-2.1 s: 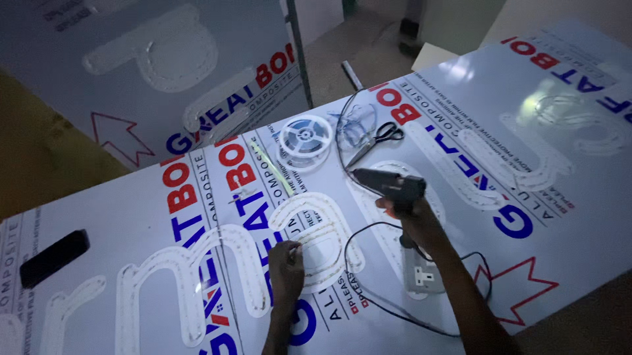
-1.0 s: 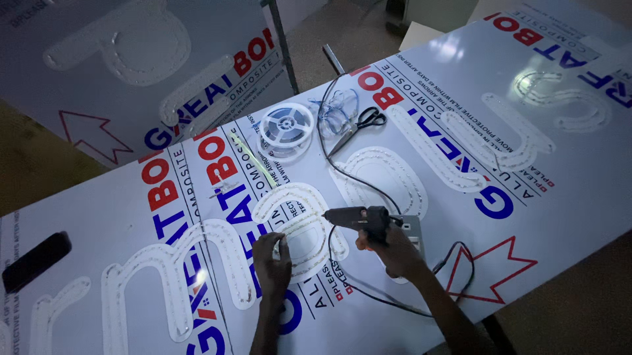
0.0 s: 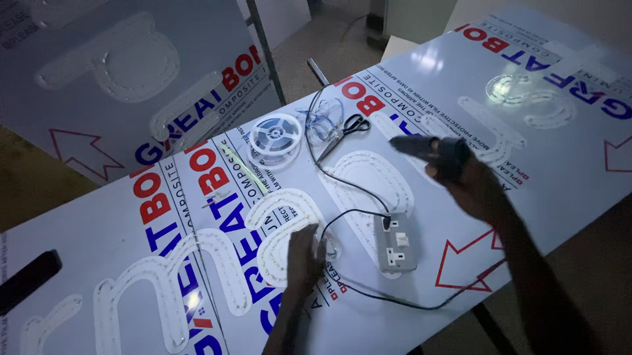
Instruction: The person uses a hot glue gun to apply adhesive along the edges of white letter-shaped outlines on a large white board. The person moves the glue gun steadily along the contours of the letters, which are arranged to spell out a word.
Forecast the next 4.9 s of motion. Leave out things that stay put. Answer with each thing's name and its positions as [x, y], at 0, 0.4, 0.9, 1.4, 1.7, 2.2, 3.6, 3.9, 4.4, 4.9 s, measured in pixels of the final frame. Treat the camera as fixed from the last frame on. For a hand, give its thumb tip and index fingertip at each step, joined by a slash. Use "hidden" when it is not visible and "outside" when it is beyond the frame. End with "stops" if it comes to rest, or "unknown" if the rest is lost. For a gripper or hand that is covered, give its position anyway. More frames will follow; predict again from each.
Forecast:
black hot glue gun: [438, 153] [398, 184] [378, 208] [365, 232] [356, 231] [356, 238] [363, 237] [364, 227] [349, 228] [348, 226]
grey power socket box: [395, 243] [399, 246] [420, 237] stops
left hand: [324, 240]/[319, 225] [381, 220]/[384, 212] [366, 251]/[367, 244] [319, 243]/[305, 238] [318, 244]/[304, 245] [314, 252]/[305, 248] [313, 255]/[313, 250] [306, 251]/[306, 247] [281, 244]/[281, 241] [280, 244]/[277, 240]
right hand: [435, 175]/[438, 157] [402, 209]/[399, 201] [373, 224]/[374, 216] [365, 251]/[364, 248] [351, 247]/[355, 245] [352, 250]/[354, 242] [358, 251]/[365, 230] [361, 257]/[361, 226] [344, 239]/[349, 230] [343, 238]/[349, 222]

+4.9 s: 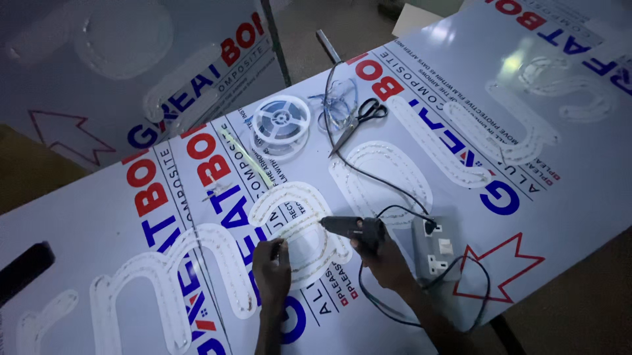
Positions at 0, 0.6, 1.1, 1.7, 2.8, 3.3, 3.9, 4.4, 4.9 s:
black hot glue gun: [359, 230] [385, 232] [401, 201] [389, 188] [384, 188] [381, 181] stops
left hand: [285, 246]/[282, 241] [283, 243]/[283, 241] [348, 222]/[344, 205] [349, 213]/[347, 197] [369, 237]/[372, 225] [377, 228]/[364, 205] [385, 231]/[371, 207] stops
right hand: [354, 243]/[359, 224] [383, 250]/[383, 248] [393, 217]/[397, 197] [378, 202]/[397, 188] [376, 200]/[394, 180] [374, 193]/[388, 171] [372, 194]/[386, 179] [369, 195]/[384, 174] [373, 193]/[380, 178]

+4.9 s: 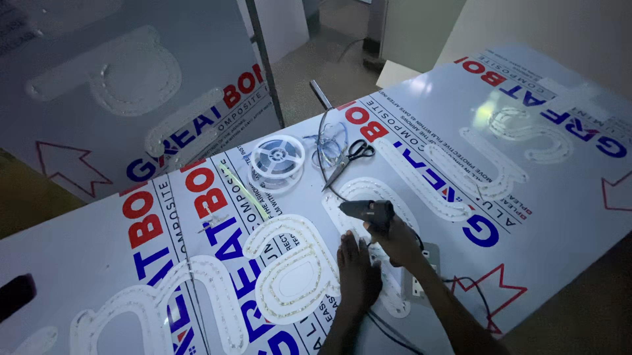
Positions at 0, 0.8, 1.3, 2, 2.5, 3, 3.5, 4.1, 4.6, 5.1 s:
black hot glue gun: [371, 212] [362, 212] [366, 211] [386, 203] [397, 187] [396, 204] [383, 207] [369, 202] [365, 205] [360, 204]
grey power socket box: [424, 270] [424, 270] [424, 270] [424, 270] [450, 241] stops
left hand: [376, 262]/[362, 239] [377, 260]/[362, 237] [378, 260]/[364, 239] [360, 241]/[356, 229] [340, 189]/[333, 180] [336, 184]/[329, 183] [342, 169]/[332, 163] [319, 194]/[312, 188] [318, 191]/[315, 188] [316, 201]/[315, 197]
right hand: [365, 224]/[371, 211] [356, 221]/[363, 208] [360, 220]/[368, 206] [381, 214]/[385, 205] [390, 197]/[401, 182] [393, 210]/[382, 215] [382, 214]/[380, 212] [362, 212]/[370, 216] [358, 215]/[365, 215] [355, 214]/[361, 210]

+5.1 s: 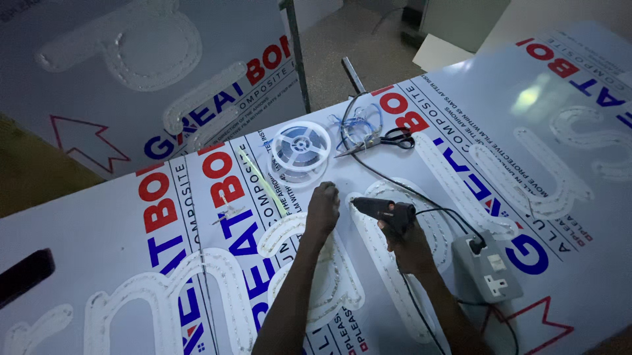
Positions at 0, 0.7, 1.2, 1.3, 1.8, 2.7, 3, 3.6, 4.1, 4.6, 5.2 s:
black hot glue gun: [389, 212] [393, 214] [393, 226] [403, 226] [434, 212] [424, 204] [425, 205] [431, 200] [430, 201] [436, 204] [462, 208]
grey power socket box: [488, 268] [488, 268] [488, 268] [488, 268] [488, 268] [488, 268] [488, 268] [488, 268] [488, 268] [488, 268] [509, 264]
left hand: [339, 198]/[338, 193] [340, 200]/[339, 196] [340, 200]/[340, 195] [341, 202]/[339, 194] [357, 188]/[370, 178] [367, 180]/[378, 168] [363, 182]/[377, 168] [363, 182]/[378, 169] [366, 182]/[378, 168] [365, 182]/[379, 169] [371, 198]/[379, 181]
right hand: [382, 223]/[389, 218] [384, 226]/[392, 222] [384, 243]/[389, 241] [392, 231]/[395, 233] [428, 216]/[424, 216] [413, 212]/[417, 224] [413, 215]/[420, 228] [419, 204]/[420, 216] [416, 206]/[422, 213] [426, 214]/[430, 226] [455, 222]/[459, 210]

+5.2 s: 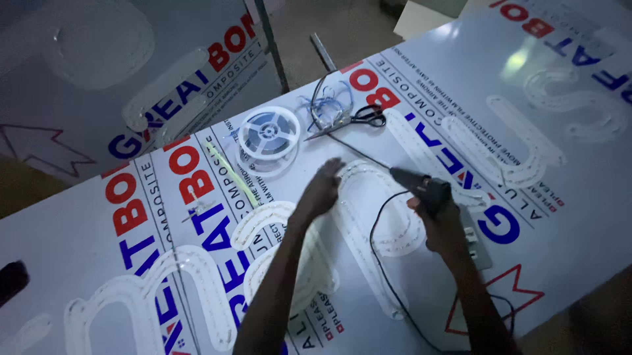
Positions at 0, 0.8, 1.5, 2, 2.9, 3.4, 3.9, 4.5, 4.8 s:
black hot glue gun: [425, 187] [425, 191] [426, 195] [438, 193] [458, 237] [453, 238] [458, 250] [450, 261] [453, 268]
grey power socket box: [472, 240] [483, 211] stops
left hand: [340, 182]/[347, 165] [387, 233]/[390, 216] [385, 264]/[384, 243] [416, 305]/[420, 292] [363, 316]/[367, 311] [363, 314]/[367, 309] stops
right hand: [418, 202]/[422, 189] [419, 220]/[420, 206] [419, 204]/[424, 218] [429, 203]/[436, 188] [447, 245]/[448, 246] [442, 260]/[446, 252] [452, 266]/[448, 247] [441, 272]/[437, 272] [438, 276]/[440, 305]

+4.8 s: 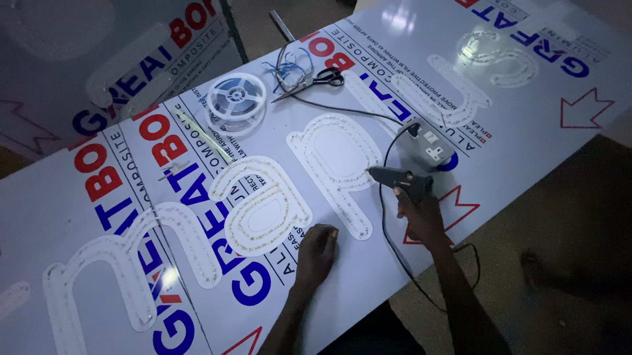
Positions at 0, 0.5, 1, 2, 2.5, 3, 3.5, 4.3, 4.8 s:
black hot glue gun: [405, 182] [403, 194] [406, 195] [406, 193] [392, 186] [386, 203] [380, 202] [373, 193] [367, 194]
right hand: [394, 190]/[397, 216] [397, 214]/[398, 221] [398, 205]/[399, 227] [400, 206]/[394, 209] [384, 199]/[383, 191] [374, 218]/[383, 203] [370, 219]/[378, 206] [363, 212]/[369, 195] [360, 211]/[363, 198]

